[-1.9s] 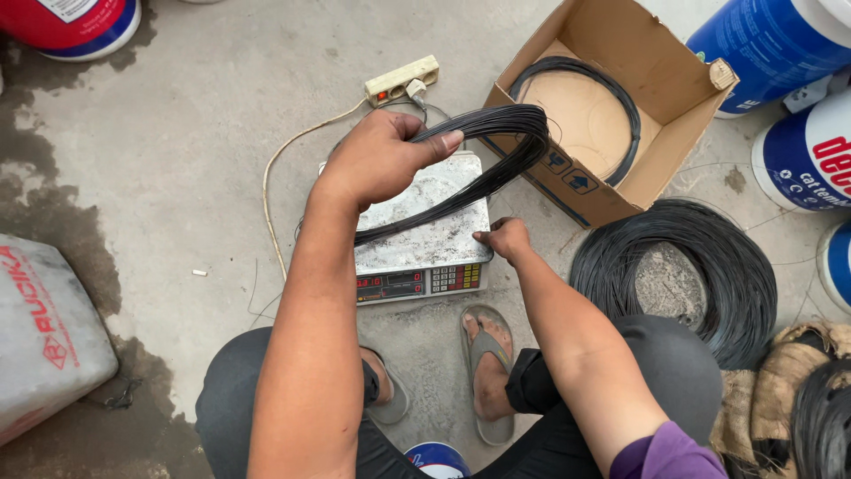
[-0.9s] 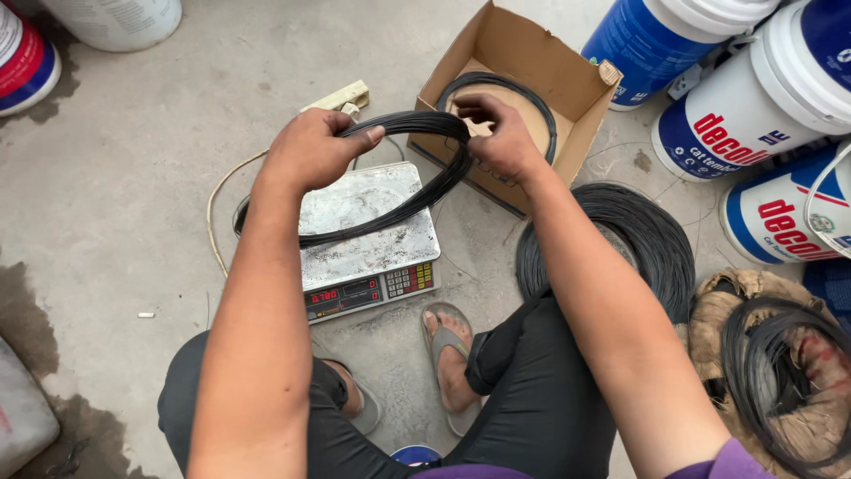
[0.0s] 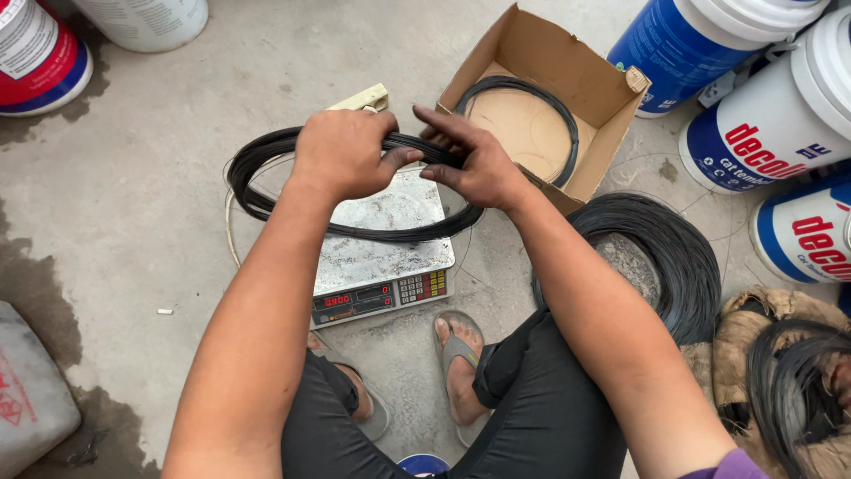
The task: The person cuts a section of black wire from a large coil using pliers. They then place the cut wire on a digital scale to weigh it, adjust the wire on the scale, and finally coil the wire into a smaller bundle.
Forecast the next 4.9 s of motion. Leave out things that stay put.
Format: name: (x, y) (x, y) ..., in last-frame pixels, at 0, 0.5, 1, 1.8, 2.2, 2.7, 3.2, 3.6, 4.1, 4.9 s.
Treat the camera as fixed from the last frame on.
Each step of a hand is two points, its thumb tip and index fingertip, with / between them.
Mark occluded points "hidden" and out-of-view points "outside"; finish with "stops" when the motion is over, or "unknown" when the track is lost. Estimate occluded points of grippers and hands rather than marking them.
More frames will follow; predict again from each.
small black wire coil: (356, 185) (338, 178) (336, 178) (359, 180) (358, 178) (353, 184) (362, 190) (351, 185) (357, 194) (349, 182)
left hand: (414, 154)/(387, 140) (379, 125)/(351, 128) (390, 117)/(355, 125) (408, 142)/(395, 128) (405, 137)/(381, 132) (395, 142)/(387, 136) (414, 168)/(403, 147) (390, 154)/(381, 138) (415, 179)/(394, 161) (392, 146)/(377, 136)
right hand: (419, 174)/(416, 112) (428, 169)/(446, 160) (429, 151)/(434, 157) (438, 114)/(435, 104) (386, 185)/(399, 169) (441, 130)/(429, 130) (425, 99)/(430, 102) (369, 191)/(388, 167) (411, 130)/(415, 132) (364, 182)/(375, 163)

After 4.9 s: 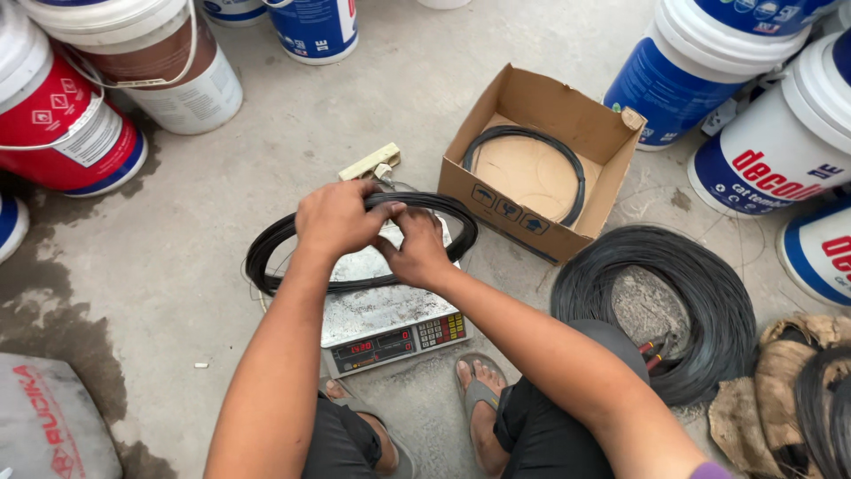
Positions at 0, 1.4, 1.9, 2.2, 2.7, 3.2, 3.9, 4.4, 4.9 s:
small black wire coil: (362, 242) (349, 248) (366, 249) (361, 247) (368, 254) (370, 255) (347, 260) (334, 243) (342, 233)
left hand: (397, 210)/(384, 201) (368, 194)/(366, 190) (401, 221)/(391, 206) (380, 214)/(366, 213) (401, 231)/(391, 218) (408, 228)/(408, 206) (372, 229)/(354, 245) (339, 243)/(323, 181) (307, 206)/(313, 185)
right hand: (375, 241)/(385, 223) (391, 207)/(392, 210) (411, 184)/(408, 166) (386, 254)/(394, 220) (400, 203)/(401, 206) (408, 211)/(402, 221) (396, 240)/(419, 234) (412, 231)/(424, 233) (426, 232)/(430, 194)

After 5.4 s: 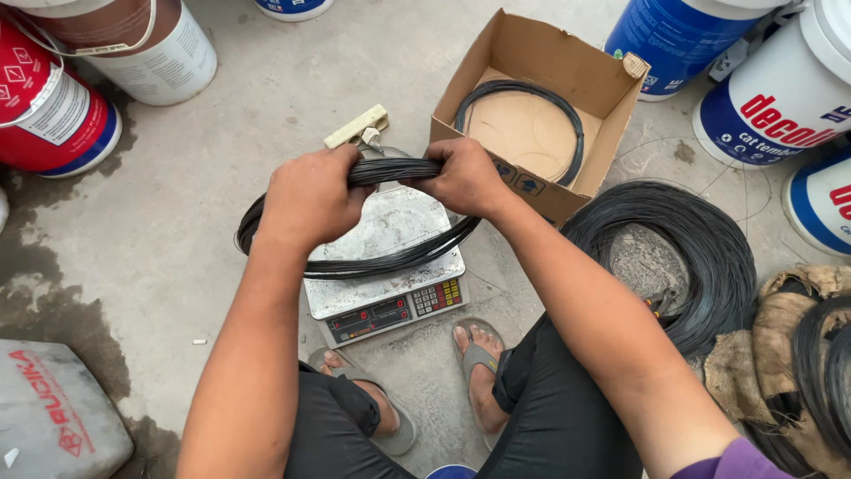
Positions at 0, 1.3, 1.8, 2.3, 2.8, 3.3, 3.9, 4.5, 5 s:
small black wire coil: (359, 217) (396, 172) (389, 169) (425, 179) (478, 184) (456, 187) (450, 179) (380, 207) (351, 223)
left hand: (365, 193)/(355, 172) (415, 155)/(379, 164) (405, 159)/(363, 169) (446, 158)/(406, 175) (465, 162)/(456, 182) (445, 156)/(436, 174) (433, 147)/(423, 170) (406, 166)/(404, 162) (367, 180)/(362, 187)
right hand: (406, 183)/(421, 176) (467, 241)/(466, 234) (472, 241)/(471, 240) (466, 239)/(473, 238) (477, 268)/(482, 263) (469, 281)/(468, 269) (477, 271)/(486, 274) (500, 186)/(493, 185) (444, 176)/(423, 165)

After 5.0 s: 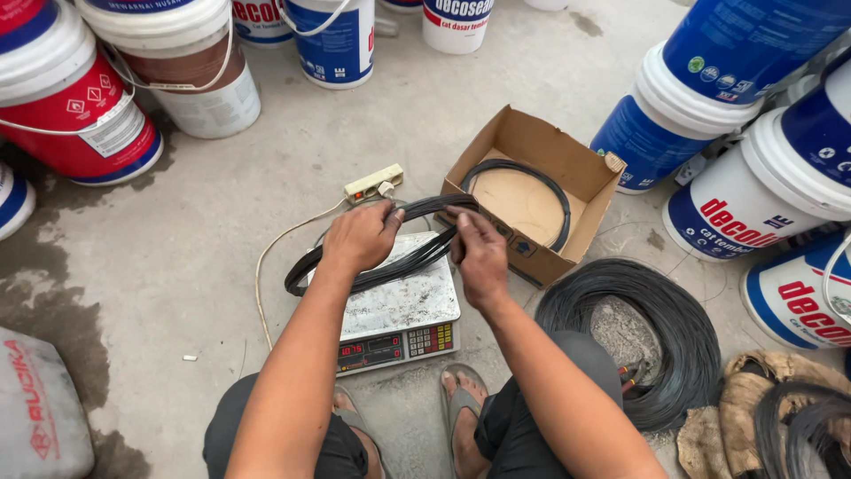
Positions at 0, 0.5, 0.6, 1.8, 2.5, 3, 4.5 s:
small black wire coil: (382, 246) (371, 237) (375, 236) (390, 245) (400, 239) (400, 241) (393, 250)
left hand: (401, 213)/(392, 221) (382, 206)/(374, 173) (384, 207)/(387, 185) (401, 230)/(406, 222) (408, 254)/(424, 216) (413, 224)/(411, 213) (413, 239)/(410, 223)
right hand: (464, 217)/(448, 207) (441, 252)/(426, 250) (440, 253)/(426, 252) (410, 245)/(404, 248) (413, 233)/(414, 243) (419, 248)/(412, 244) (416, 215)/(410, 202)

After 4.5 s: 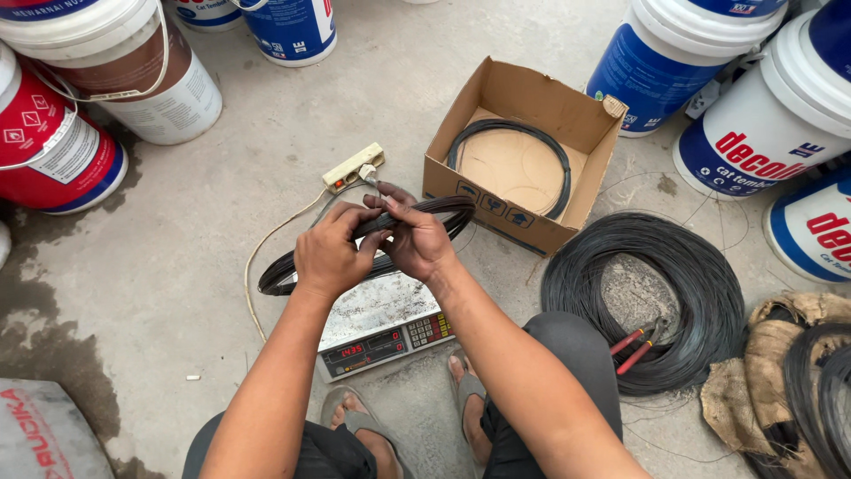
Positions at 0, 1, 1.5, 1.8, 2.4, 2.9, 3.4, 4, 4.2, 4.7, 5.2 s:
left hand: (385, 233)/(379, 215) (384, 218)/(375, 201) (373, 214)/(364, 203) (378, 221)/(370, 205) (386, 230)/(375, 219) (374, 227)/(365, 196) (369, 223)/(371, 206) (381, 244)/(378, 226) (386, 246)/(370, 210) (378, 238)/(357, 227) (368, 233)/(356, 221)
right hand: (388, 201)/(381, 187) (385, 180)/(368, 172) (371, 213)/(381, 206) (397, 234)/(402, 242) (368, 215)/(369, 208) (377, 202)/(369, 207) (383, 223)/(381, 232) (378, 236)/(372, 224) (377, 224)/(376, 215) (394, 201)/(379, 215) (368, 247)/(365, 232)

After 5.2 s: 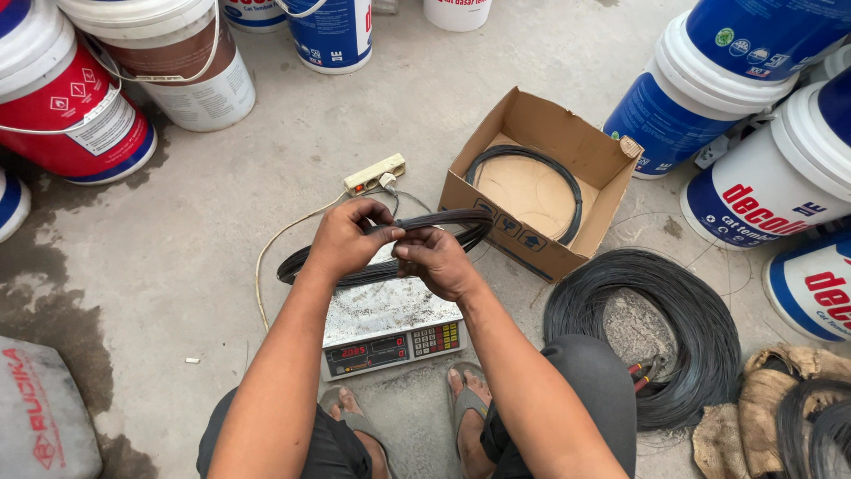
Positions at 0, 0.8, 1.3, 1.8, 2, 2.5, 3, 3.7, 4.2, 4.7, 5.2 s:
small black wire coil: (384, 247) (388, 250) (385, 245) (384, 246) (385, 247) (387, 252) (387, 251) (385, 245) (399, 238) (434, 134) (425, 179)
left hand: (399, 236)/(390, 223) (408, 238)/(400, 227) (402, 226)/(399, 209) (398, 228)/(398, 216) (404, 230)/(401, 217) (410, 235)/(401, 228) (405, 234)/(402, 233) (399, 230)/(387, 224) (377, 240)/(362, 205) (333, 175)/(326, 178) (366, 219)/(351, 235)
right hand: (395, 249)/(394, 235) (439, 206)/(410, 207) (405, 235)/(409, 231) (401, 231)/(408, 223) (409, 234)/(416, 206) (426, 209)/(416, 214) (404, 246)/(404, 223) (408, 225)/(403, 228) (460, 203)/(470, 212) (571, 145)/(571, 178) (534, 170)/(539, 187)

